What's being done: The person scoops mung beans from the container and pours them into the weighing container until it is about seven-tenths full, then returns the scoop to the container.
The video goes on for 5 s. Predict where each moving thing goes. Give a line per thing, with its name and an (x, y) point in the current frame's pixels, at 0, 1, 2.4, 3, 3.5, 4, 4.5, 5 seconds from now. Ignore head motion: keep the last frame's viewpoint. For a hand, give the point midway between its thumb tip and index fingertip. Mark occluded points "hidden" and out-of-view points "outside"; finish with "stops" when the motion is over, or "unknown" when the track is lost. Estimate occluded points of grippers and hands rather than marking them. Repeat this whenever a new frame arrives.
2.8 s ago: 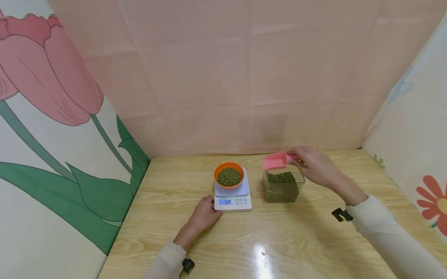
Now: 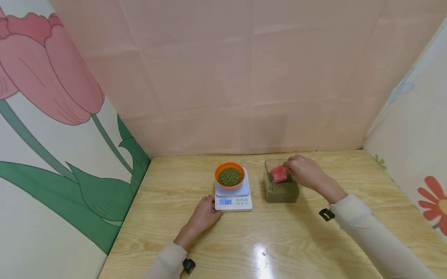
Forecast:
right hand: (293, 170) (289, 171) (291, 168) (294, 168) (295, 167) (298, 167) (299, 166) (302, 165)

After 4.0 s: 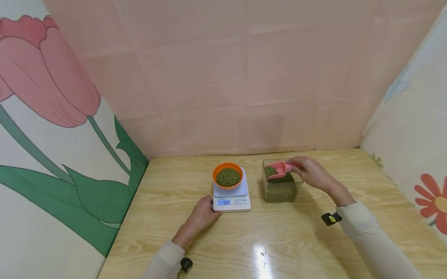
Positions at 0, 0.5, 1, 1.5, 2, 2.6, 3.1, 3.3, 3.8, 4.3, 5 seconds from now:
pink plastic scoop: (279, 169) (280, 167) (281, 166) (282, 165) (283, 163) (284, 161) (273, 160) (267, 159) (256, 159) (248, 162) (245, 163)
right hand: (295, 166) (297, 165) (299, 164) (301, 163) (302, 162) (302, 160) (291, 159) (285, 158) (273, 157) (265, 161) (261, 161)

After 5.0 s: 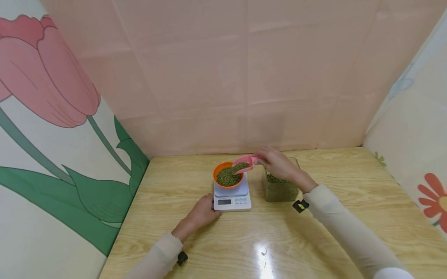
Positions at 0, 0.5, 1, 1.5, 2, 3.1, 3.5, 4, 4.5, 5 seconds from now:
pink plastic scoop: (245, 163) (244, 164) (243, 164) (244, 165) (245, 164) (254, 161) (263, 158) (278, 158) (285, 163) (285, 170)
right hand: (261, 160) (259, 160) (259, 160) (260, 160) (260, 159) (272, 156) (282, 155) (298, 155) (304, 161) (301, 166)

